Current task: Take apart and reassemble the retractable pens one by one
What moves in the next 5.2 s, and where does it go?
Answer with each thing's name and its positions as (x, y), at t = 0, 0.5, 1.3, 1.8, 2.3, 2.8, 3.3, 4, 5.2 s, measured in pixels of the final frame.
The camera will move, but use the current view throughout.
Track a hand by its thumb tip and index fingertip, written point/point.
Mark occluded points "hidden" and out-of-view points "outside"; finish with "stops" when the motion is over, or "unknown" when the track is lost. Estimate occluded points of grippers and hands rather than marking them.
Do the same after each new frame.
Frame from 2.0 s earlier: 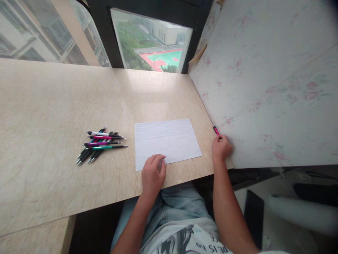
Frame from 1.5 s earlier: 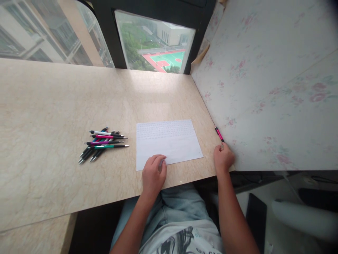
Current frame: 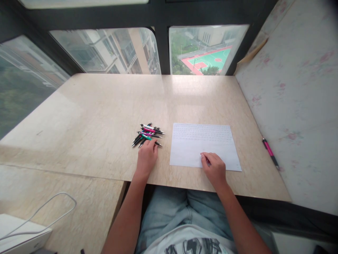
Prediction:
green pen barrel with black clip: (148, 138) (142, 141) (187, 149) (188, 149) (186, 146) (184, 146) (184, 146) (184, 146) (172, 148)
black rubber pen grip: (158, 144) (172, 146) (200, 150) (202, 150) (199, 149) (199, 149) (198, 148) (199, 148) (186, 149)
left hand: (156, 146)/(158, 141) (153, 150)/(151, 149) (201, 153)/(198, 149) (199, 151)/(200, 148) (197, 149)/(197, 147) (194, 149)/(195, 147) (194, 149)/(194, 147) (194, 149)/(194, 147) (182, 150)/(183, 147)
right hand: (204, 156)/(201, 156) (205, 156)/(201, 156) (210, 149)/(206, 157) (209, 145)/(208, 157) (206, 149)/(204, 155) (204, 151)/(203, 149) (205, 150)/(203, 148) (205, 149)/(204, 149) (192, 142)/(189, 143)

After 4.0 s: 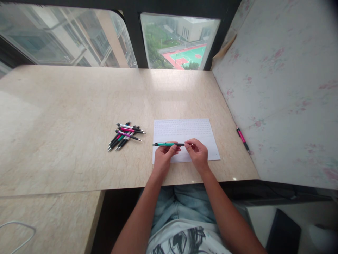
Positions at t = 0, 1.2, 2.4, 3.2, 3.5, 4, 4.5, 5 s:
green pen barrel with black clip: (165, 145) (153, 148) (152, 148) (153, 147) (158, 149) (160, 151) stops
small silver pen tip: (187, 145) hidden (172, 139) stops
black rubber pen grip: (180, 145) (168, 146) (177, 148) (174, 141) stops
black plastic pen tube: hidden hidden (168, 147) (170, 147) (170, 152) (173, 152) stops
left hand: (176, 146)/(176, 143) (164, 149)/(165, 146) (160, 148)/(160, 146) (161, 148)/(162, 146) (165, 151)/(166, 149) stops
right hand: (186, 144)/(185, 145) (175, 139)/(172, 140) (181, 151)/(179, 147) (181, 141)/(176, 145) (172, 150)/(172, 159) (176, 152)/(175, 157) (176, 154)/(176, 159) (180, 150)/(179, 157)

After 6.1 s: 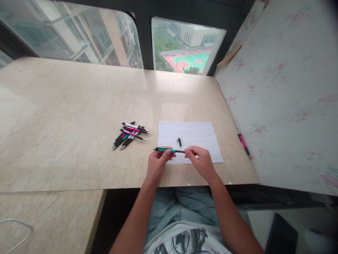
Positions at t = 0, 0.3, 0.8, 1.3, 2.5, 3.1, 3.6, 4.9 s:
green pen barrel with black clip: (165, 150) (164, 150) (163, 149) (158, 147) (165, 149) (160, 147) (164, 148) (168, 151)
black plastic pen tube: (181, 152) (180, 151) (183, 148) (188, 147) (183, 142) stops
thin black ink refill: hidden hidden hidden (172, 147) (178, 152) (176, 149) (178, 152) (186, 145)
left hand: (171, 151)/(171, 149) (169, 150)/(171, 149) (167, 149)/(169, 148) (161, 147)/(163, 146) (170, 150)/(170, 148) (166, 148)/(166, 146) (169, 149)/(169, 147) (174, 152)/(174, 149)
right hand: (186, 150)/(184, 154) (187, 152)/(184, 153) (186, 150)/(182, 149) (196, 149)/(194, 147) (184, 154)/(180, 154) (189, 141)/(187, 141) (186, 154)/(183, 156) (177, 149)/(174, 152)

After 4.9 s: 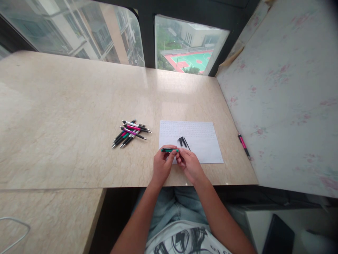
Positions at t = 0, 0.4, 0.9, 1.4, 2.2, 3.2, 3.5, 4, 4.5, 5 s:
green pen barrel with black clip: (170, 150) (168, 149) (169, 150) (170, 150) (169, 150) (169, 150) (176, 150) (195, 142) stops
tiny metal pen spring: hidden hidden (186, 135) (186, 135) (189, 136) hidden hidden hidden (190, 142) (190, 142)
left hand: (175, 152)/(175, 148) (174, 151)/(175, 148) (175, 152)/(175, 150) (175, 152)/(176, 150) (175, 152)/(175, 150) (175, 152)/(175, 150) (177, 154)/(177, 151) (176, 152)/(177, 151) (175, 152)/(177, 152) (183, 159)/(184, 164)
right hand: (179, 149)/(175, 152) (195, 143)/(192, 144) (198, 141)/(194, 140) (189, 140)/(186, 137) (191, 139)/(188, 138) (184, 148)/(180, 148) (181, 155)/(179, 153) (199, 147)/(199, 147) (200, 149)/(200, 147) (188, 159)/(191, 169)

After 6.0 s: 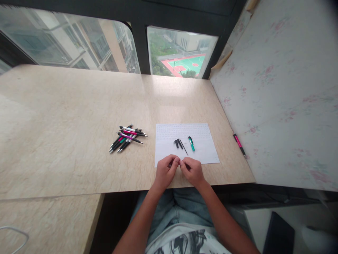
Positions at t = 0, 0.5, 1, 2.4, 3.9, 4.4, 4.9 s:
green pen barrel with black clip: (191, 143) (191, 143) (191, 143) (170, 155) (166, 155) stops
tiny metal pen spring: (186, 143) (186, 143) (186, 143) (186, 143) (176, 158) stops
left hand: (178, 160)/(180, 163) (176, 159)/(178, 162) (176, 159)/(178, 163) (174, 157)/(175, 156) (168, 156)/(170, 155) stops
right hand: (181, 162)/(182, 171) (182, 160)/(183, 169) (195, 148)/(197, 148) (187, 143)/(187, 144) (178, 158)/(176, 159) stops

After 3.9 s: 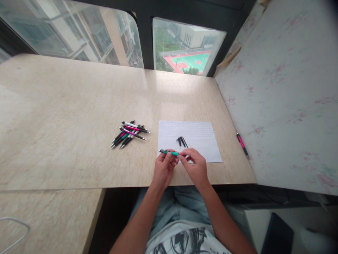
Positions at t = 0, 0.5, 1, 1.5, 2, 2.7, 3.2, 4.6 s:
thin black ink refill: (186, 144) (186, 144) (186, 144) (187, 145) (187, 145) (191, 152) (190, 155) (182, 155)
left hand: (171, 153)/(173, 152) (171, 153)/(174, 153) (171, 153)/(174, 153) (167, 152)/(170, 153) (164, 151)/(167, 152) (166, 153)/(168, 151) (168, 152)/(170, 151) (172, 153)/(173, 152)
right hand: (181, 156)/(179, 157) (182, 155)/(180, 158) (181, 157)/(179, 158) (190, 154)/(189, 155) (192, 151)/(192, 152) (200, 156)/(198, 156) (201, 157)/(198, 158) (192, 146)/(187, 141)

